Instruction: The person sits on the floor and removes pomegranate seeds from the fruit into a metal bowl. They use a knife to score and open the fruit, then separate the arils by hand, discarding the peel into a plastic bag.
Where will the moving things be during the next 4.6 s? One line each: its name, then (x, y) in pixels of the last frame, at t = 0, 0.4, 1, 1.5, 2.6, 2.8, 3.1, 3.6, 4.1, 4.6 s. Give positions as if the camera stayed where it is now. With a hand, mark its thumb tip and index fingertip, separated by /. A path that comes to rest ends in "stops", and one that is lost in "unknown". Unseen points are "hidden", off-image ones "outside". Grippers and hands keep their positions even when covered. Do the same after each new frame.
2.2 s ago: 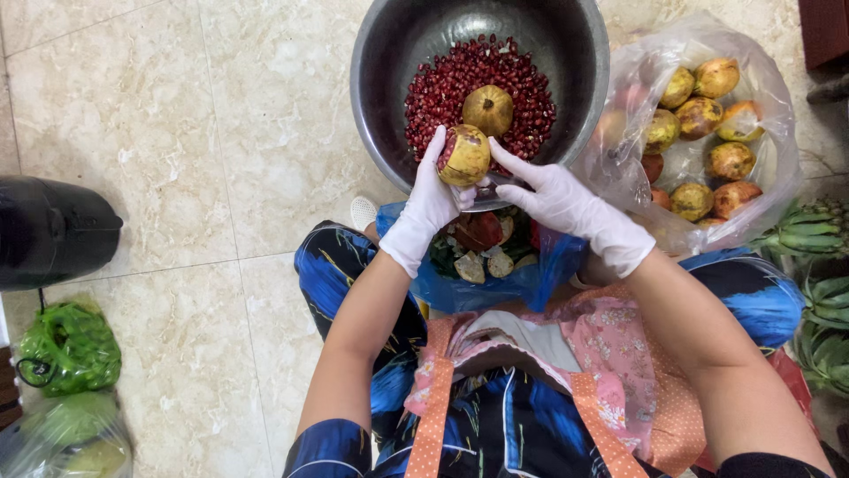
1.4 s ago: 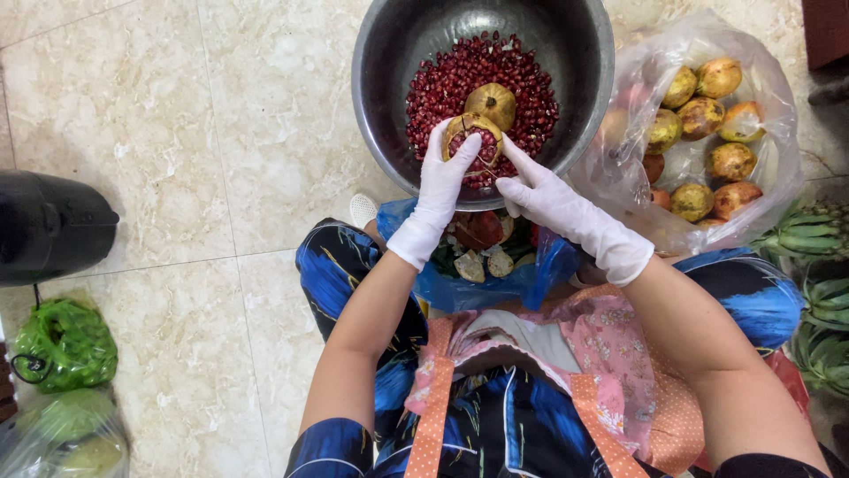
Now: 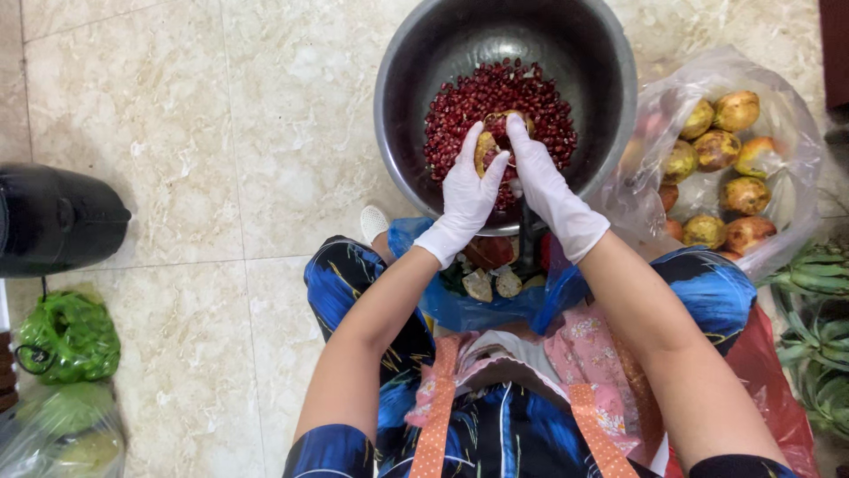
scored yellow pomegranate: (492, 149) (480, 153) (492, 147) (465, 154) (468, 140) (475, 144) (478, 139) stops
black-handled kitchen knife: (527, 219) (528, 188) (543, 217) hidden (543, 120) (521, 143) (523, 141) (495, 182) (518, 161) (518, 155)
whole yellow-brown pomegranate: (515, 127) (515, 127) (515, 127) (515, 127) (540, 80) (524, 129) stops
left hand: (502, 155)/(474, 124) (445, 125)/(476, 138) (501, 175)/(470, 132) (463, 130)/(458, 123) (475, 142)/(464, 145) (487, 145)/(483, 147) (460, 130)/(478, 129) (470, 137)/(494, 127) (465, 134)/(480, 125) (467, 138)/(483, 126)
right hand: (513, 118)/(493, 148) (500, 136)/(492, 141) (531, 117)/(518, 160) (482, 176)/(493, 143) (534, 161)/(529, 129) (532, 209)/(510, 155) (542, 183)/(559, 137) (510, 216)/(504, 209) (511, 194)/(509, 190) (520, 193)/(521, 178)

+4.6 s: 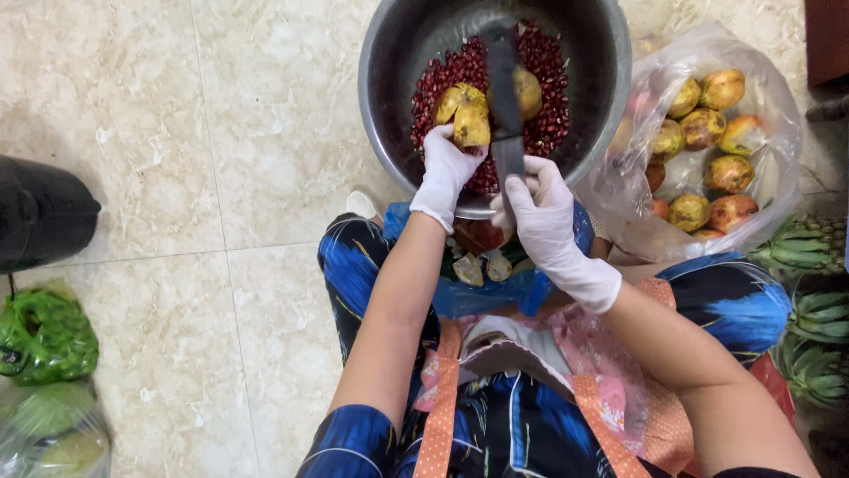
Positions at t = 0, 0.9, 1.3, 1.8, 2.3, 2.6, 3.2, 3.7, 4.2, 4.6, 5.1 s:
scored yellow pomegranate: (463, 114) (460, 114) (456, 115) (449, 117) (460, 121) (453, 120) (451, 117) (451, 116) (450, 115) (450, 119) (452, 128)
black-handled kitchen knife: (507, 135) (492, 149) (488, 150) (487, 155) (526, 131) (491, 151) (497, 129) (474, 162) (480, 164) (504, 130) (484, 150)
left hand: (453, 119)/(469, 107) (447, 123)/(457, 114) (443, 120)/(452, 120) (453, 114)/(452, 115) (443, 116)/(458, 106) (455, 128)/(453, 109) (447, 112)/(455, 106) (445, 118)/(461, 111) (451, 124)/(460, 114) (458, 111)/(460, 110) (440, 116)/(457, 102)
right hand: (509, 174)/(510, 159) (499, 193)/(495, 191) (502, 186)/(498, 174) (498, 185)/(492, 178) (517, 166)/(515, 163) (501, 179)/(497, 184) (503, 179)/(501, 167) (492, 195)/(488, 192) (497, 198)/(492, 191) (516, 170)/(510, 159) (498, 185)/(493, 187)

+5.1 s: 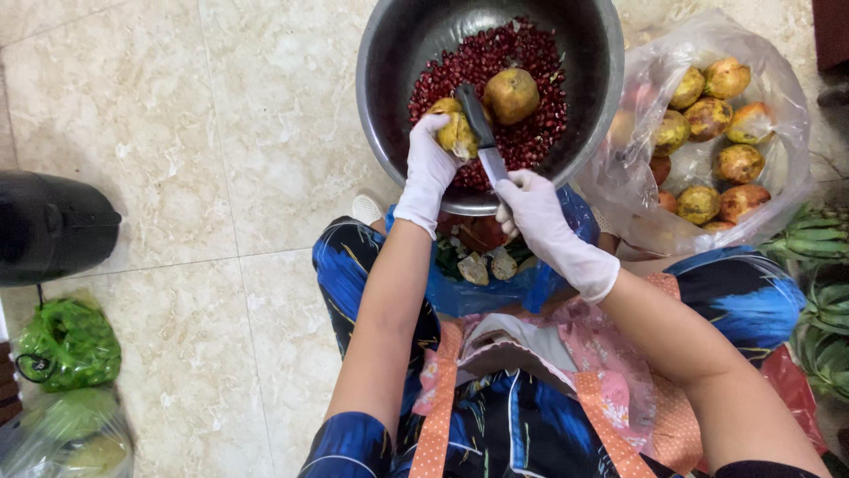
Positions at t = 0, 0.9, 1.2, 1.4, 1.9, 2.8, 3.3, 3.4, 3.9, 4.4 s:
scored yellow pomegranate: (455, 129) (460, 122) (456, 114) (460, 115) (457, 114) (455, 116) (457, 122) (463, 110) (465, 131) (460, 129)
black-handled kitchen knife: (487, 149) (502, 134) (485, 145) (493, 128) (490, 141) (525, 100) (499, 137) (509, 135) stops
right hand: (502, 182)/(498, 185) (500, 188)/(498, 194) (497, 197)/(494, 192) (504, 178)/(503, 172) (505, 183)/(501, 176) (526, 158)/(516, 151) (518, 168)/(512, 173) (525, 159)/(524, 172) (504, 179)/(506, 182) (503, 180)/(502, 174)

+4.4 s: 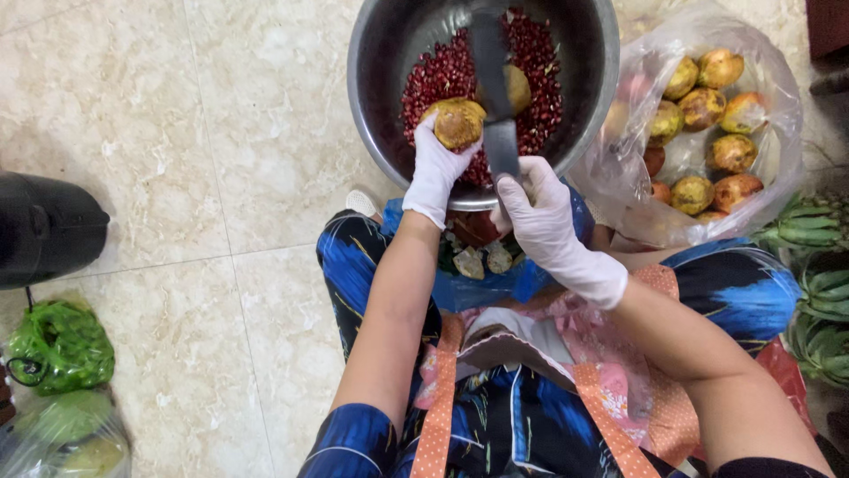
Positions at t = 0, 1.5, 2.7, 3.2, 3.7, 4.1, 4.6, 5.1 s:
black-handled kitchen knife: (499, 122) (476, 141) (484, 147) (499, 134) (483, 137) (513, 122) (484, 132) (599, 81)
left hand: (438, 110)/(456, 102) (447, 116)/(463, 97) (437, 113)/(456, 100) (449, 104)/(450, 102) (450, 116)/(451, 107) (450, 163)/(425, 91) (441, 142)/(417, 82) (445, 127)/(447, 100)
right hand: (498, 173)/(496, 168) (494, 191)/(491, 193) (500, 181)/(496, 185) (517, 167)/(509, 168) (501, 175)/(494, 182) (526, 156)/(522, 161) (501, 175)/(497, 172) (547, 136)/(551, 116)

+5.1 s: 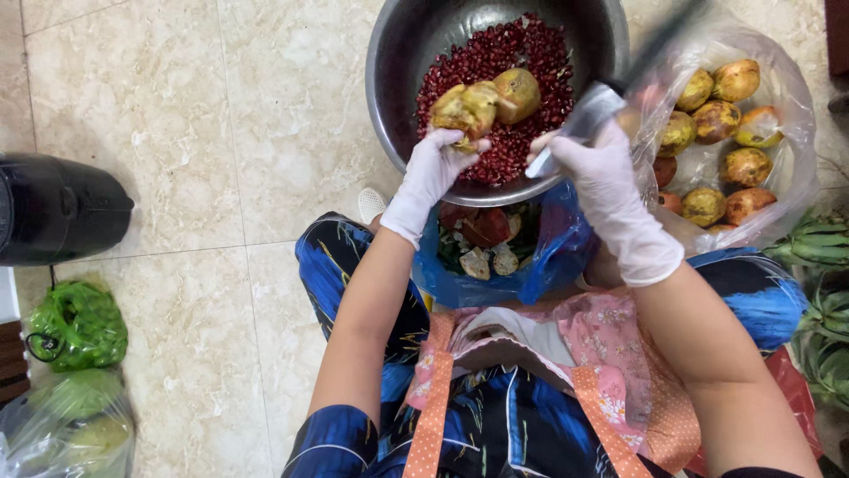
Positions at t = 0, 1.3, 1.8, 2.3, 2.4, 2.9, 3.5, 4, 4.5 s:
scored yellow pomegranate: (464, 114) (493, 113) (487, 124) (487, 122) (487, 124) (481, 124) (489, 115) (499, 120) (496, 114)
black-handled kitchen knife: (610, 90) (560, 115) (524, 109) (526, 101) (530, 102) (514, 117) (514, 115) (529, 99) (497, 138)
left hand: (458, 130)/(462, 104) (494, 138)/(493, 120) (496, 142)/(501, 125) (483, 142)/(494, 131) (480, 142)/(488, 131) (478, 142)/(483, 132) (489, 151)/(488, 128) (491, 153)/(489, 124) (494, 148)/(488, 136)
right hand: (557, 142)/(561, 123) (540, 138)/(542, 122) (516, 144)/(527, 132) (511, 155)/(517, 125) (516, 151)/(520, 126) (520, 151)/(523, 132) (507, 156)/(528, 143) (525, 137)/(528, 131) (513, 155)/(518, 143)

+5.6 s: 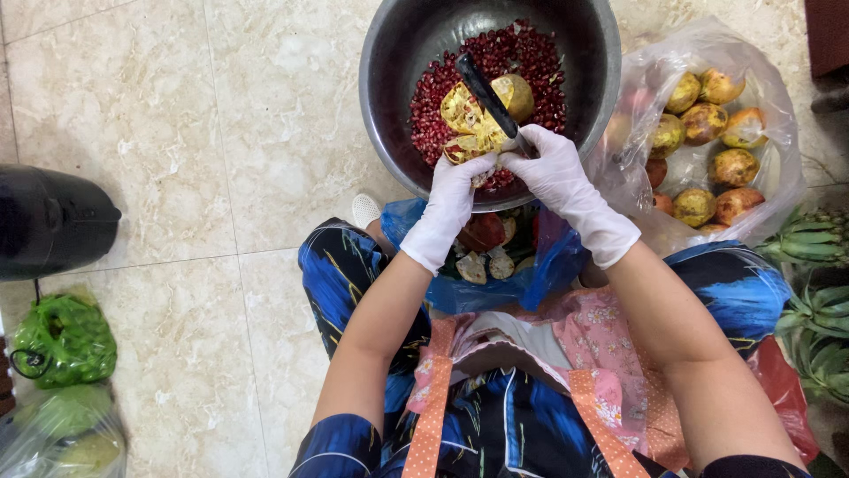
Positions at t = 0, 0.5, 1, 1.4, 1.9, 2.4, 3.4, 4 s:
scored yellow pomegranate: (475, 123) (487, 125) (479, 109) (498, 117) (502, 122) (498, 116) (479, 122) (465, 123)
black-handled kitchen knife: (503, 119) (492, 137) (498, 170) (526, 110) (523, 114) (534, 109) (521, 102) (509, 104)
left hand: (489, 160)/(483, 138) (487, 149)/(484, 131) (467, 137)/(463, 125) (497, 168)/(494, 133) (491, 166)/(494, 134) (479, 142)/(487, 137) (489, 153)/(485, 142) (484, 147)/(481, 135)
right hand: (505, 160)/(508, 149) (504, 162)/(512, 142) (507, 203)/(506, 194) (516, 153)/(527, 142) (523, 162)/(525, 156) (537, 142)/(540, 133) (515, 144)/(516, 147) (501, 147)/(499, 136)

